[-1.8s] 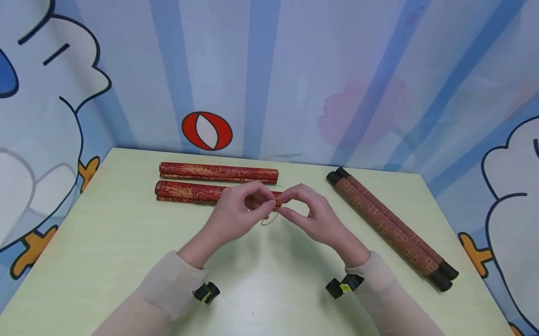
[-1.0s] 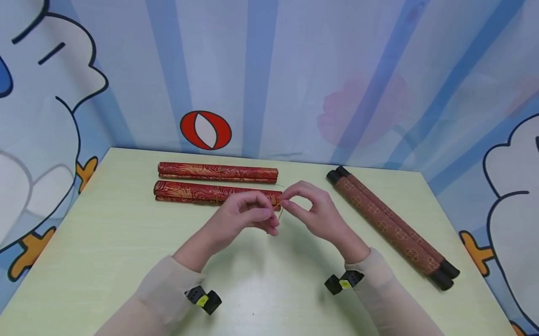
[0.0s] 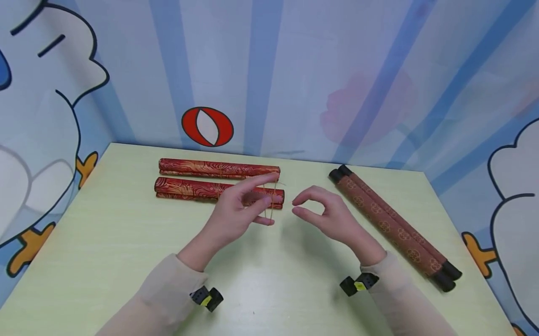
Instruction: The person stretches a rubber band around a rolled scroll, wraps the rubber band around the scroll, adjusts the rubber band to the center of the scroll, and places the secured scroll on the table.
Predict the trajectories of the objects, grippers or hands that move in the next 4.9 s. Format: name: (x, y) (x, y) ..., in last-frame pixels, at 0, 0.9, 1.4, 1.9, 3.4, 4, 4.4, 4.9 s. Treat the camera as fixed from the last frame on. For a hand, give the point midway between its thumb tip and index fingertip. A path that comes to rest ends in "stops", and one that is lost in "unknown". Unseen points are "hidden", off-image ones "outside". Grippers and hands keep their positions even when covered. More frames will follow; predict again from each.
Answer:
thin yellow rubber band: (270, 199) (260, 189) (259, 194) (265, 199) (270, 204) stops
brown rolled scroll with black ends: (392, 226) (392, 226) (392, 226) (392, 226) (392, 225) (392, 224) (389, 214) (378, 201)
left hand: (275, 187) (269, 186) (269, 189) (274, 193) (280, 200) stops
right hand: (291, 204) (343, 198) (361, 199) (365, 199) (367, 207) (368, 208) (365, 204) (357, 196)

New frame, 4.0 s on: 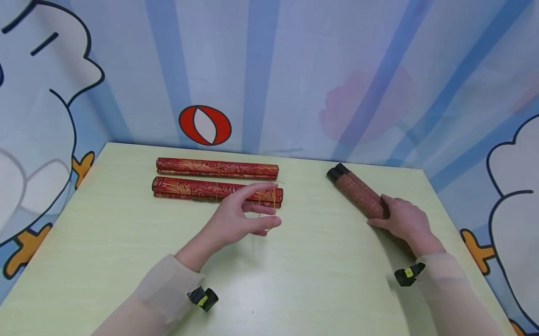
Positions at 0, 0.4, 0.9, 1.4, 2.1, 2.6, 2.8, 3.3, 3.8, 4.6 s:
thin yellow rubber band: (267, 205) (268, 205) (266, 202) (260, 193) (267, 186) (275, 190) (277, 193) (283, 196) (284, 187) (287, 175)
brown rolled scroll with black ends: (391, 222) (388, 213) (376, 199) (367, 198) (351, 204) (343, 206) (340, 205) (342, 205) (346, 202) (344, 195)
left hand: (278, 199) (277, 199) (276, 196) (271, 185) (274, 183) (278, 187) (278, 190) (274, 184) (278, 187) (285, 187)
right hand: (367, 206) (364, 202) (356, 194) (348, 194) (336, 201) (329, 203) (326, 202) (326, 201) (326, 196) (322, 189)

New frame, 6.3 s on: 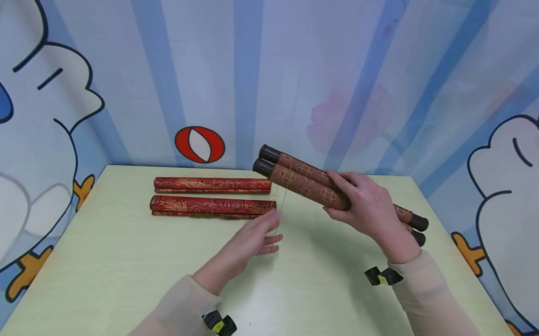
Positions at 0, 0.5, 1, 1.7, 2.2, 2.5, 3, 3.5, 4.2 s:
thin yellow rubber band: (281, 199) (278, 187) (274, 186) (271, 182) (267, 181) (266, 184) (263, 184) (260, 188) (258, 199)
brown rolled scroll with black ends: (341, 195) (339, 194) (338, 198) (333, 202) (331, 205) (329, 206) stops
left hand: (277, 208) (276, 203) (277, 205) (270, 190) (263, 186) (264, 186) (268, 190) (265, 191) (262, 198)
right hand: (322, 189) (321, 190) (320, 193) (314, 197) (312, 200) (310, 202) stops

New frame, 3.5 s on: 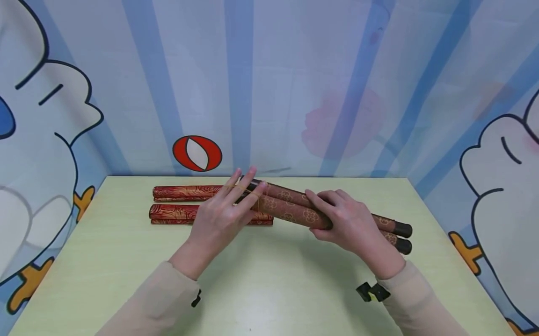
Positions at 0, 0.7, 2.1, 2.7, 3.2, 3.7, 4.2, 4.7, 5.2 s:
thin yellow rubber band: (256, 192) (255, 203) (261, 220) (254, 211) hidden hidden hidden hidden hidden
brown rolled scroll with black ends: (323, 213) (323, 211) (322, 217) (320, 214) (320, 213) (314, 208) (316, 205) (310, 199) (314, 199)
left hand: (261, 196) (258, 203) (262, 219) (258, 210) (258, 210) (256, 203) (257, 197) (258, 195) (261, 191)
right hand: (305, 208) (307, 208) (305, 216) (306, 212) (302, 211) (300, 206) (300, 203) (294, 199) (296, 198)

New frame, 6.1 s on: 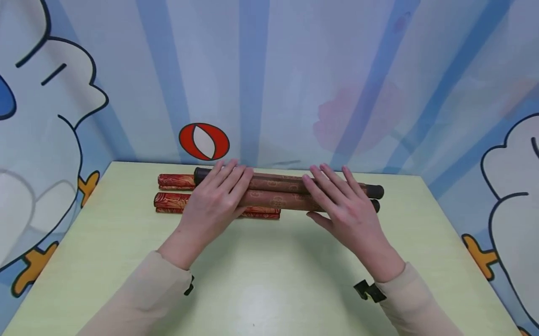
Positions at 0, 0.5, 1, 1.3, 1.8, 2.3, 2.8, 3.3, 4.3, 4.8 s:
left hand: (252, 187) (247, 189) (245, 188) (245, 187) (238, 178) (243, 179) (251, 180) (246, 185) (248, 189) (250, 188)

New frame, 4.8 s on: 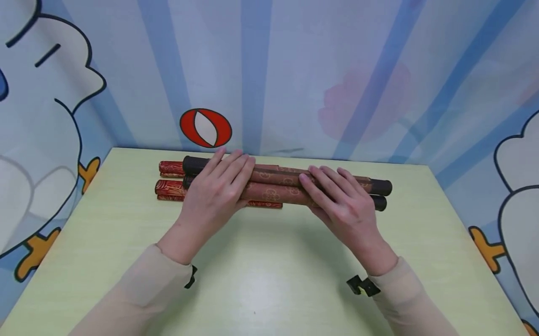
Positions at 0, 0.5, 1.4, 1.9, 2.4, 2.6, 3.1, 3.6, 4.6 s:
thin yellow rubber band: hidden (248, 188) hidden hidden (259, 183) (257, 185) (247, 185) (242, 185) hidden
brown rolled scroll with black ends: (286, 186) (289, 188) (292, 189) (287, 189) (289, 191) (286, 190) (276, 190) (275, 190) (266, 187)
left hand: (253, 179) (247, 180) (258, 181) (267, 185) (256, 181) (253, 182) (246, 183) (242, 183) (241, 182)
right hand: (300, 187) (302, 188) (305, 190) (304, 191) (305, 192) (304, 194) (313, 196) (311, 196) (306, 191)

